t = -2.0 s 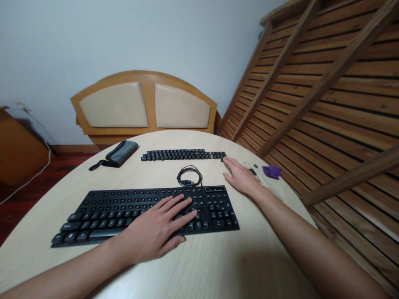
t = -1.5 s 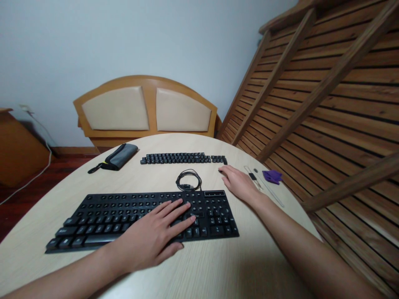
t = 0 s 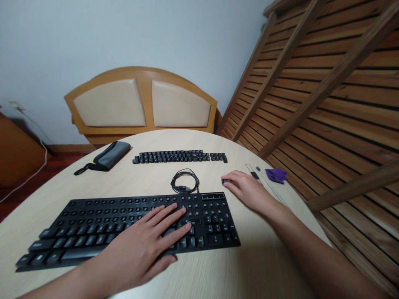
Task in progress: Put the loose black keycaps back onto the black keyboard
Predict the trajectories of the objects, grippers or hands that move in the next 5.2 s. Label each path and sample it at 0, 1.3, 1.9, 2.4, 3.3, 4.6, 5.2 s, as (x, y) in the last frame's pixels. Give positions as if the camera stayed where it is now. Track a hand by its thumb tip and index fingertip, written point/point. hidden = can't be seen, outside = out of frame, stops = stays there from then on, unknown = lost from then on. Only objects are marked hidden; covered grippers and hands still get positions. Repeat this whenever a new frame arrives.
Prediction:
small black keycap: (223, 181) (222, 212) stops
long black keycap: (225, 159) (225, 159) (225, 159) (225, 159) (225, 159) (231, 183) (231, 205)
right hand: (226, 182)/(220, 180) (221, 218)/(217, 215) (221, 218)/(218, 214) (220, 217)/(221, 217) (218, 209)/(220, 210) (232, 188)/(232, 185) (232, 212)/(221, 198)

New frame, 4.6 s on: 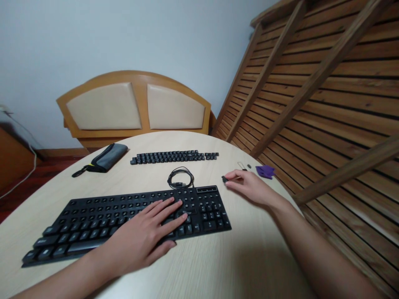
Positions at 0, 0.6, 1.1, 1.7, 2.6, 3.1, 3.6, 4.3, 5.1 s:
long black keycap: (224, 179) (223, 197) (223, 202) (223, 202) (221, 202) (221, 203) (221, 207) stops
small black keycap: (214, 158) (214, 158) (214, 158) (214, 158) (214, 158) (214, 158) (214, 158) (214, 158) (220, 171)
right hand: (225, 183)/(225, 181) (225, 203)/(215, 192) (225, 214)/(219, 199) (224, 210)/(215, 203) (224, 208)/(216, 205) (224, 208)/(215, 205) (223, 205)/(214, 209) (218, 191)/(218, 193) (219, 172)/(220, 171)

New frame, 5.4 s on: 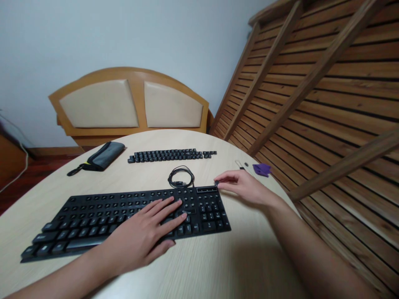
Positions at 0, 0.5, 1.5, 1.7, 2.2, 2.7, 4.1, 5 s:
small black keycap: (216, 182) (213, 196) (214, 199) stops
right hand: (217, 187)/(213, 184) (214, 200)/(210, 198) (214, 202)/(210, 201) (215, 202)/(211, 202) (215, 202)/(213, 205) (216, 201)/(214, 203) (216, 202)/(215, 205) (214, 164)/(212, 161)

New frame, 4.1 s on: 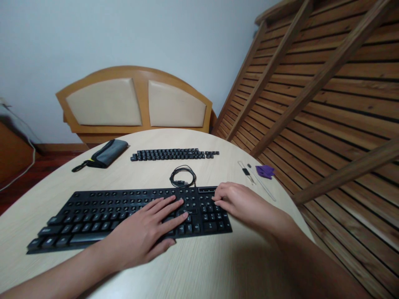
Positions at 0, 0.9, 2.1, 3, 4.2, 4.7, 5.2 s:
small black keycap: (212, 157) (215, 161) (210, 197) (210, 200) stops
right hand: (218, 203)/(217, 206) (216, 165)/(214, 161) (211, 201)/(210, 201) (211, 202)/(210, 205) (211, 200)/(210, 206) (210, 200)/(209, 200) (209, 163)/(209, 153)

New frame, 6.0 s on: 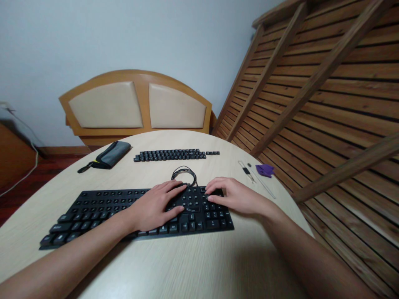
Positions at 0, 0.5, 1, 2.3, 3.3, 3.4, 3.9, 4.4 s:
wide black keycap: (137, 159) (137, 159) (137, 159) (138, 159) (134, 165) (134, 168) (134, 182) (137, 191)
left hand: (184, 208)/(188, 186) (183, 208)/(188, 187) (184, 208)/(188, 187) (152, 168)/(149, 164) (134, 167)/(135, 165) (134, 169)/(135, 168) (132, 183)/(138, 181) (132, 191)/(138, 190)
right hand: (208, 198)/(206, 198) (206, 202)/(205, 199) (207, 201)/(207, 205) (213, 219)/(205, 188) unknown

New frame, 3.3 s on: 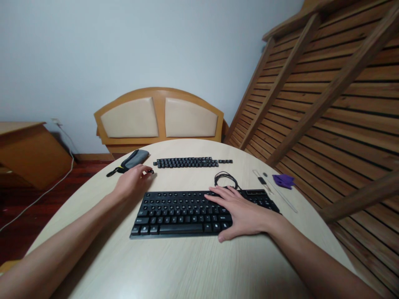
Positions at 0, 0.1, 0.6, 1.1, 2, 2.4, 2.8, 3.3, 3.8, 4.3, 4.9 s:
wide black keycap: (152, 171) (151, 174) (151, 187) (153, 195) (153, 199) stops
small black keycap: (160, 166) (160, 166) (160, 166) (160, 166) (160, 166) (160, 166) (160, 166) (160, 166) (159, 166) (157, 168) (155, 175)
left hand: (152, 173)/(152, 171) (152, 175)/(153, 174) (151, 187)/(155, 186) (150, 195)/(156, 195) (151, 198)/(156, 202) (150, 198)/(153, 204) (151, 198)/(154, 205) (152, 180)/(157, 180) (157, 171)/(160, 164) (157, 171)/(159, 168) (154, 177)/(156, 176)

